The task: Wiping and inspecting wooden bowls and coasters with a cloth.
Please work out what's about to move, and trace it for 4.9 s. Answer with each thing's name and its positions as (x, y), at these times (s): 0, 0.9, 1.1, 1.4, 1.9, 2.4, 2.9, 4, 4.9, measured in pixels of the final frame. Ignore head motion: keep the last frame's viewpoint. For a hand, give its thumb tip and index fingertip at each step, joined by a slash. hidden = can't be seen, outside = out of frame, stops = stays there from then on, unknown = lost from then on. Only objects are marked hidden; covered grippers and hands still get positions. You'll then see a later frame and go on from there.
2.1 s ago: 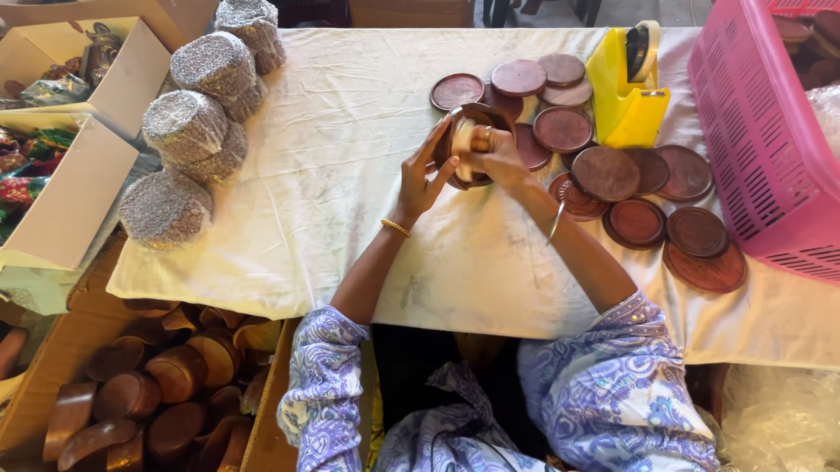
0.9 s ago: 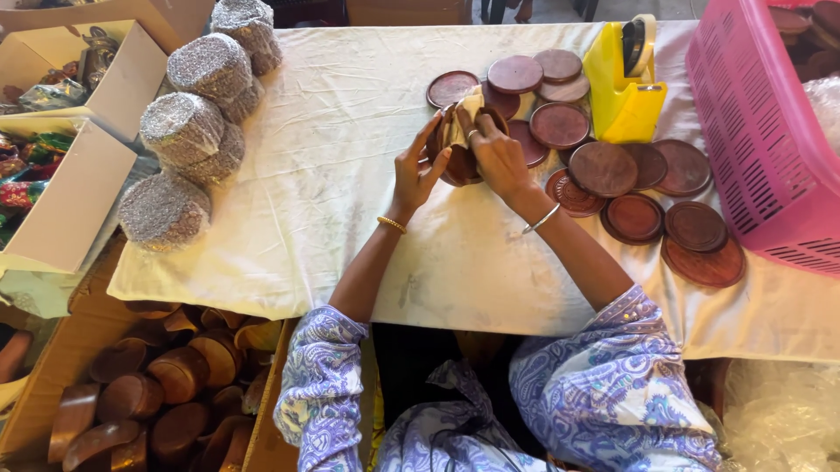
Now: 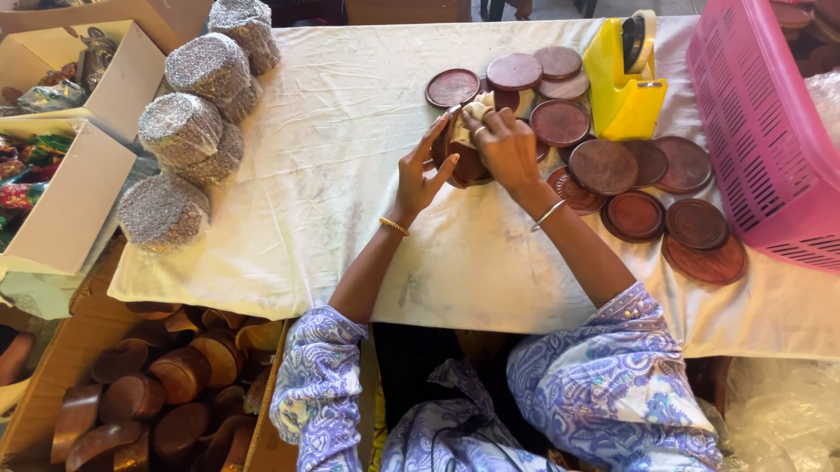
small beige cloth: (471, 118) (461, 130) (463, 137) (479, 143) (477, 153) (462, 146) (472, 132) (454, 147) (475, 159)
right hand: (475, 137)/(468, 118) (471, 150)/(463, 138) (476, 158)/(466, 141) (490, 146)/(492, 142) (483, 158)/(489, 154) (461, 160)/(462, 151) (485, 140)/(470, 122) (466, 161)/(461, 150) (474, 158)/(493, 152)

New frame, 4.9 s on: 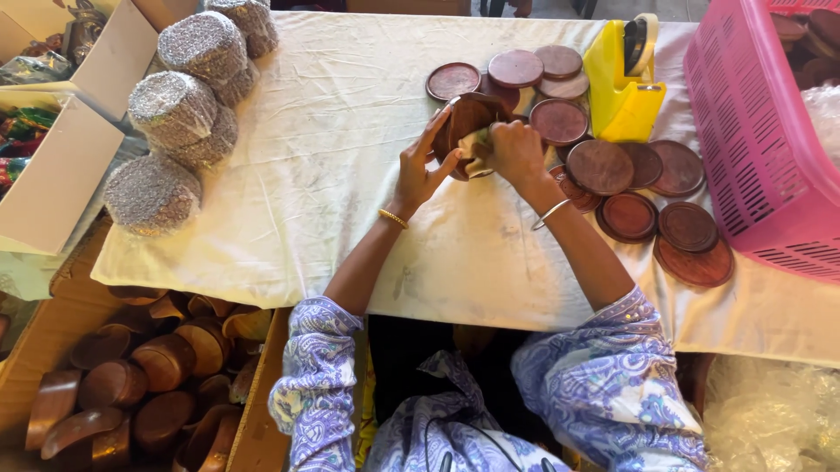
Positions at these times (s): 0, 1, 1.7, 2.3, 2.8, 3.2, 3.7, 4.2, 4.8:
notched wooden coaster-holder bowl: (469, 134) (443, 130) (452, 137) (449, 128) (453, 136) (456, 131) (454, 134) (446, 132) (447, 140)
small beige cloth: (475, 149) (469, 143) (474, 121) (454, 149) (485, 110) (461, 150) (482, 114) (442, 149) (467, 124)
left hand: (460, 149)/(446, 106) (435, 132)/(404, 98) (436, 145)/(422, 100) (444, 140)/(416, 99) (449, 143)/(435, 101) (453, 144)/(435, 103) (450, 140)/(432, 100) (427, 127)/(413, 101) (429, 128)/(417, 103)
right hand: (474, 149)/(493, 143) (469, 169)/(460, 141) (491, 142)/(476, 130) (463, 161)/(451, 143) (488, 143)/(472, 125) (469, 161)/(461, 154) (486, 145)/(471, 130) (430, 176)/(434, 151) (491, 146)/(463, 141)

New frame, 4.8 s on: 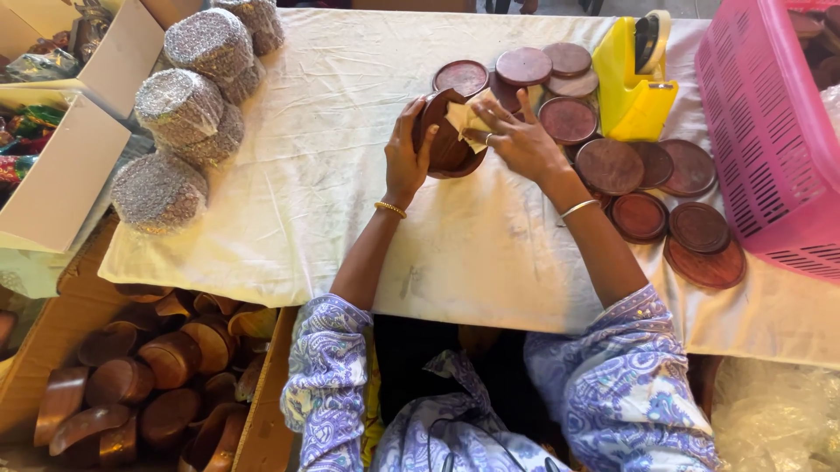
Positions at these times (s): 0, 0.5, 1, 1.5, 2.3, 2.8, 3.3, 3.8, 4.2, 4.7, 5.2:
notched wooden coaster-holder bowl: (450, 135) (450, 129) (449, 127) (451, 136) (427, 119) (420, 119) stops
small beige cloth: (470, 119) (444, 160) (450, 159) (476, 141) (532, 137) (528, 128) (511, 135) (481, 136) (488, 113) (463, 107) (466, 116)
round reddish wooden coaster: (527, 137) (527, 137) (527, 137) (527, 137) (527, 137) (514, 148) (507, 154) (483, 154) (478, 140) (458, 118) (476, 142)
left hand: (432, 123)/(420, 97) (430, 123)/(418, 100) (423, 121)/(414, 97) (453, 136)/(426, 101) (446, 156)/(431, 138) (449, 145)/(437, 122) (468, 160)/(470, 144) (457, 140)/(477, 147) (460, 144)/(469, 139) (447, 134)/(455, 117) (471, 151)/(474, 131)
right hand: (494, 142)/(466, 136) (443, 199)/(435, 165) (453, 177)/(451, 164) (467, 151)/(473, 132) (533, 135)/(529, 123) (539, 135)/(525, 121) (494, 188)/(509, 119) (479, 137)/(474, 127) (487, 121)/(482, 93) (468, 128)/(459, 90) (485, 136)/(464, 109)

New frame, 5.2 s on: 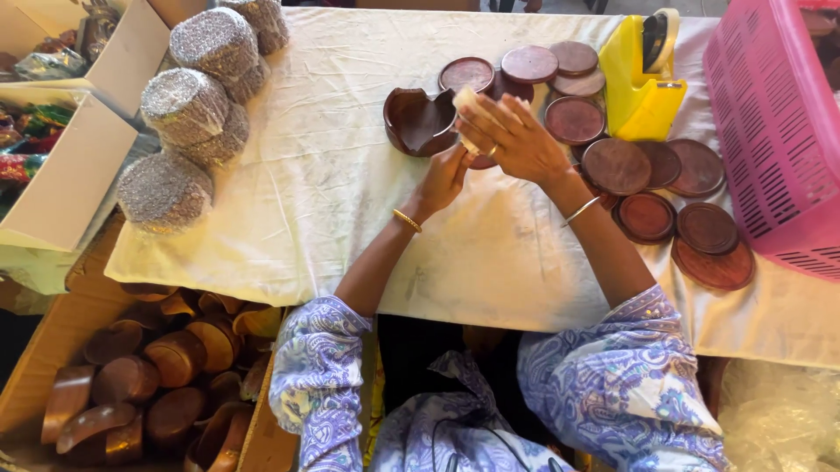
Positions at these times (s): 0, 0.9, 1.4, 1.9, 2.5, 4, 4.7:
small beige cloth: (467, 115) (497, 94) (487, 111) (504, 104) (507, 118) (495, 111) (494, 106)
round reddish wooden coaster: (478, 142) (474, 118) (478, 129) (478, 120) (466, 113) (466, 118) (475, 111)
left hand: (471, 151)/(475, 131) (460, 136)/(453, 133) (465, 146)/(457, 141) (454, 139)/(448, 130) (455, 137)/(457, 134) stops
right hand: (486, 136)/(466, 108) (502, 102)/(509, 84) (490, 121)/(479, 98) (503, 104)/(505, 94) (502, 122)/(509, 104) (493, 119)/(494, 108) (492, 115)/(502, 106)

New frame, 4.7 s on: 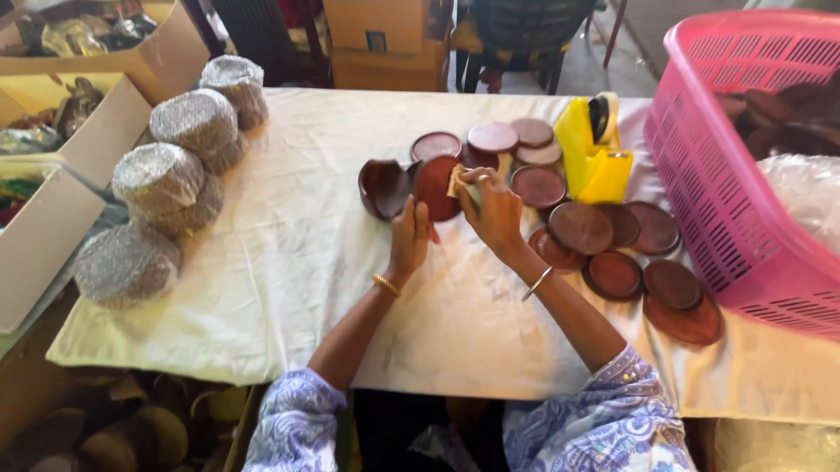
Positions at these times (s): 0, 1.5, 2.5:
small beige cloth: (458, 181) (454, 187) (446, 201)
left hand: (425, 206)/(431, 209) (421, 209)/(429, 217) (406, 204)/(417, 217)
right hand: (457, 189)/(465, 181) (454, 196)/(459, 187) (452, 207)/(439, 191)

